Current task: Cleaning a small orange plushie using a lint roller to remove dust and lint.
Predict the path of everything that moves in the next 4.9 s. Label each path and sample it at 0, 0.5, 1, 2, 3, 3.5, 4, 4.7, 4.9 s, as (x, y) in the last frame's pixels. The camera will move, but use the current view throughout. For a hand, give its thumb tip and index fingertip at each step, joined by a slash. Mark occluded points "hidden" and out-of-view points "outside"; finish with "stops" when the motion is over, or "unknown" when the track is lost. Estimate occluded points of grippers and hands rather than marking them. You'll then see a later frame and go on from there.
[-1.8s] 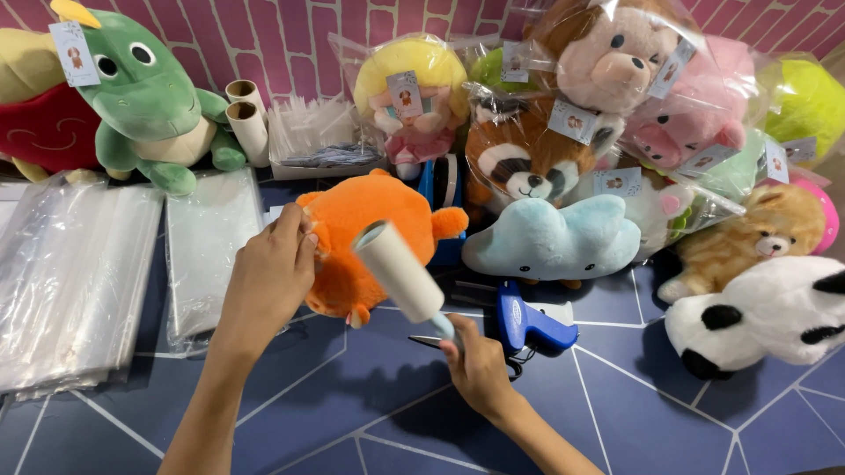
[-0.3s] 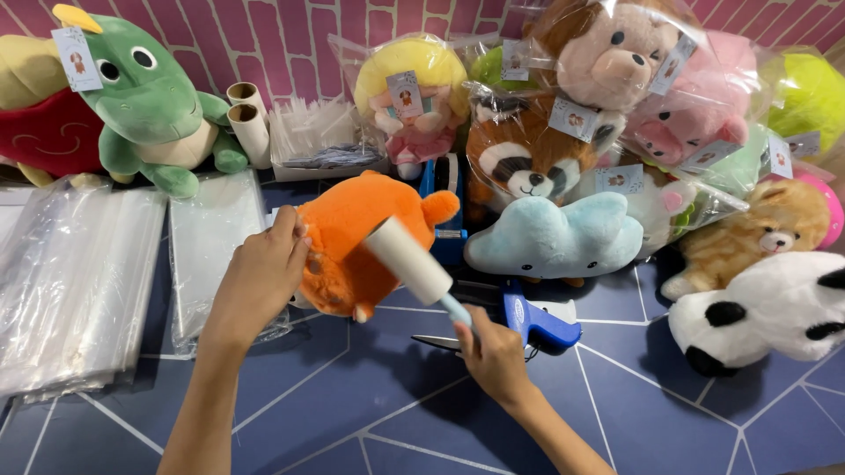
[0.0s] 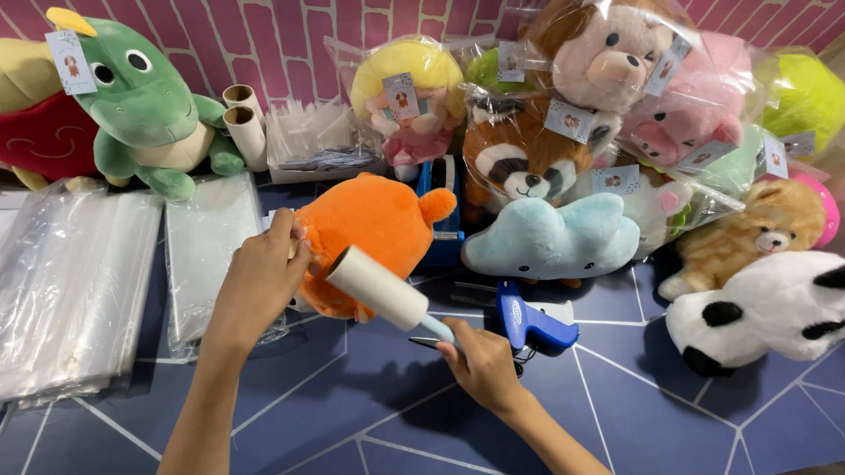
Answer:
lint roller with light blue handle: (385, 293) (390, 286) (385, 288) (442, 244) (451, 242) (451, 242) (434, 253) (413, 262) (443, 247)
left hand: (301, 243)/(297, 245) (313, 246)/(312, 233) (312, 265)/(313, 266) (311, 270)/(308, 277) (316, 269)/(308, 277) (314, 269)/(307, 277) (314, 270)/(308, 277) (319, 271)/(309, 277) (322, 271)/(310, 278)
right hand: (441, 345)/(443, 325) (438, 339)/(444, 320) (431, 343)/(435, 324) (467, 314)/(461, 306) (472, 313)/(465, 305) (472, 317)/(470, 301) (463, 325)/(464, 306) (450, 328)/(451, 311) (467, 319)/(466, 304)

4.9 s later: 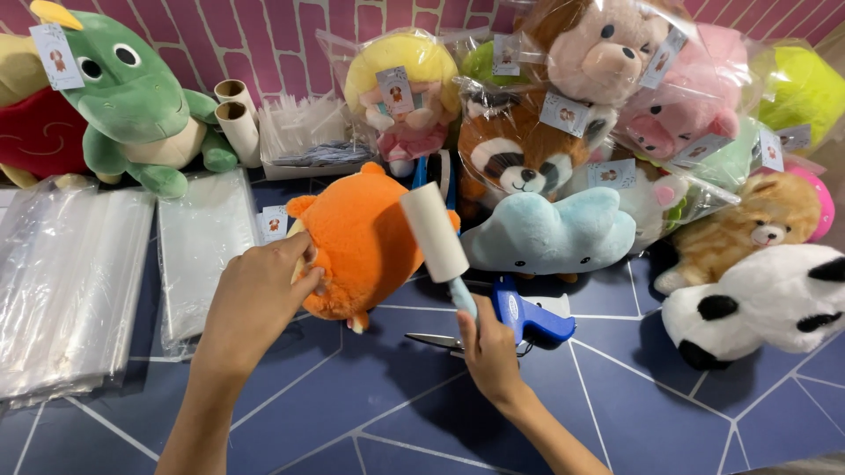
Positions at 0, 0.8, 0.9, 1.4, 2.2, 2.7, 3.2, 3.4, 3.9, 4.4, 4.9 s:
lint roller with light blue handle: (438, 243) (426, 249) (440, 241) (441, 242) (415, 256) (429, 246) (429, 246) (419, 254) (419, 255) (414, 261) (386, 283)
right hand: (463, 315)/(461, 300) (455, 318)/(454, 305) (464, 314)/(462, 300) (463, 315)/(461, 302) (451, 320)/(450, 311) (459, 313)/(454, 304) (459, 313)/(457, 306) (454, 325)/(450, 310) (453, 324)/(450, 312) (450, 329)/(448, 311) (434, 346)/(435, 326)

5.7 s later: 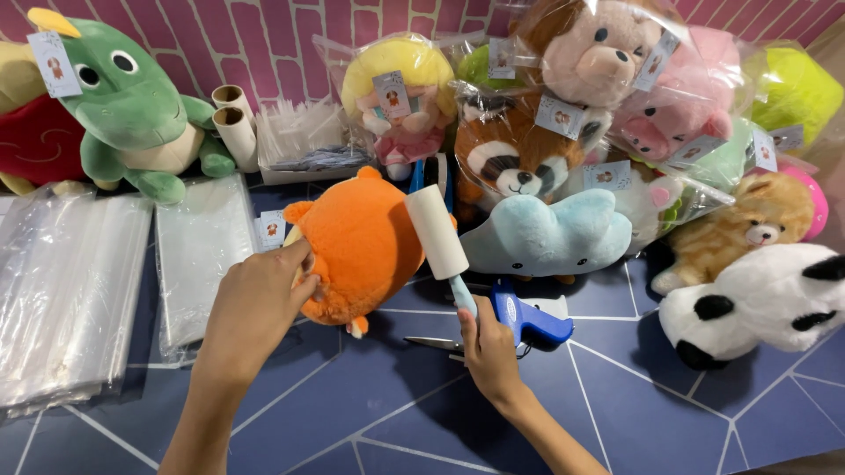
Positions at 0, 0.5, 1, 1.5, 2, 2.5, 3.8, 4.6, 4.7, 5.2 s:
lint roller with light blue handle: (441, 243) (444, 239) (433, 245) (396, 268) (393, 277) (428, 251) (407, 269) (402, 276) (402, 276) (418, 267)
right hand: (464, 314)/(460, 305) (465, 310)/(462, 303) (458, 313)/(459, 302) (443, 325)/(439, 312) (430, 341)/(446, 315) (444, 326)/(454, 298) (431, 338)/(442, 310) (444, 328)/(450, 302) (446, 327)/(450, 303) (446, 331)/(456, 301)

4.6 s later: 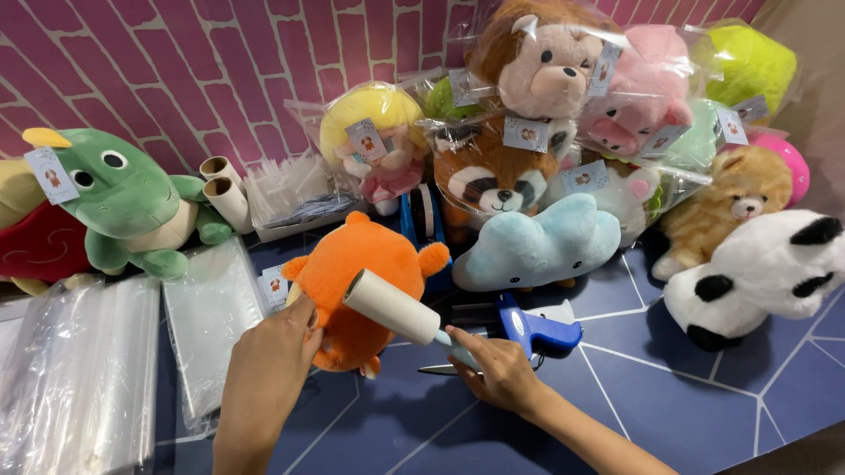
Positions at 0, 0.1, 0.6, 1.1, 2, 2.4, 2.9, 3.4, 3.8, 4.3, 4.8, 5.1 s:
lint roller with light blue handle: (403, 311) (403, 312) (416, 301) (438, 278) (438, 276) (400, 317) (399, 315) (401, 306) (391, 320) (406, 303) (418, 292) (383, 338)
right hand: (452, 356)/(452, 330) (453, 354)/(453, 330) (453, 359)/(458, 328) (468, 341)/(465, 307) (465, 343)/(470, 306) (445, 373)/(444, 334) (453, 372)/(442, 337) (454, 367)/(449, 333) (447, 378)/(441, 344) (454, 367)/(452, 333) (460, 360)/(458, 323) (444, 393)/(437, 359)

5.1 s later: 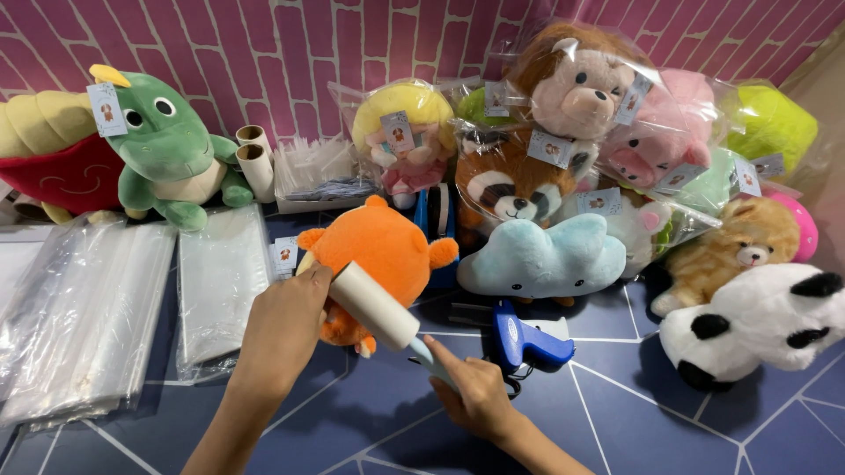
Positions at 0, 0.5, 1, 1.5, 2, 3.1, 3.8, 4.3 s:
lint roller with light blue handle: (383, 313) (383, 312) (386, 307) (388, 305) (399, 297) (445, 262) (398, 296) (383, 310)
right hand: (433, 376)/(432, 341) (434, 372)/(433, 339) (435, 370)/(435, 335) (436, 367)/(437, 334) (442, 361)/(443, 326) (468, 335)/(473, 301) (442, 364)/(442, 328) (433, 373)/(431, 337)

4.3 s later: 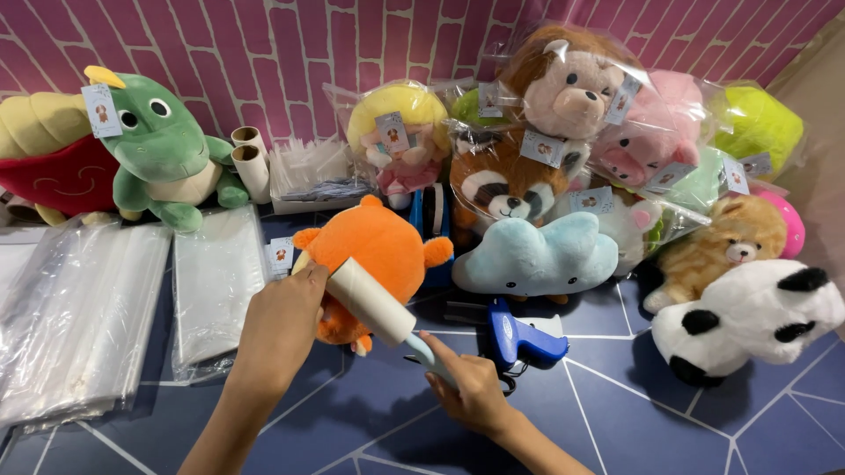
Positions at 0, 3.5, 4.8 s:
orange plushie: (359, 272) (331, 286) (361, 276)
lint roller with light blue handle: (380, 309) (417, 270) (402, 285)
left hand: (310, 302)/(317, 297) outside (334, 314)/(312, 285)
right hand: (430, 371)/(427, 336) (446, 341)/(449, 307) (436, 352)/(439, 317)

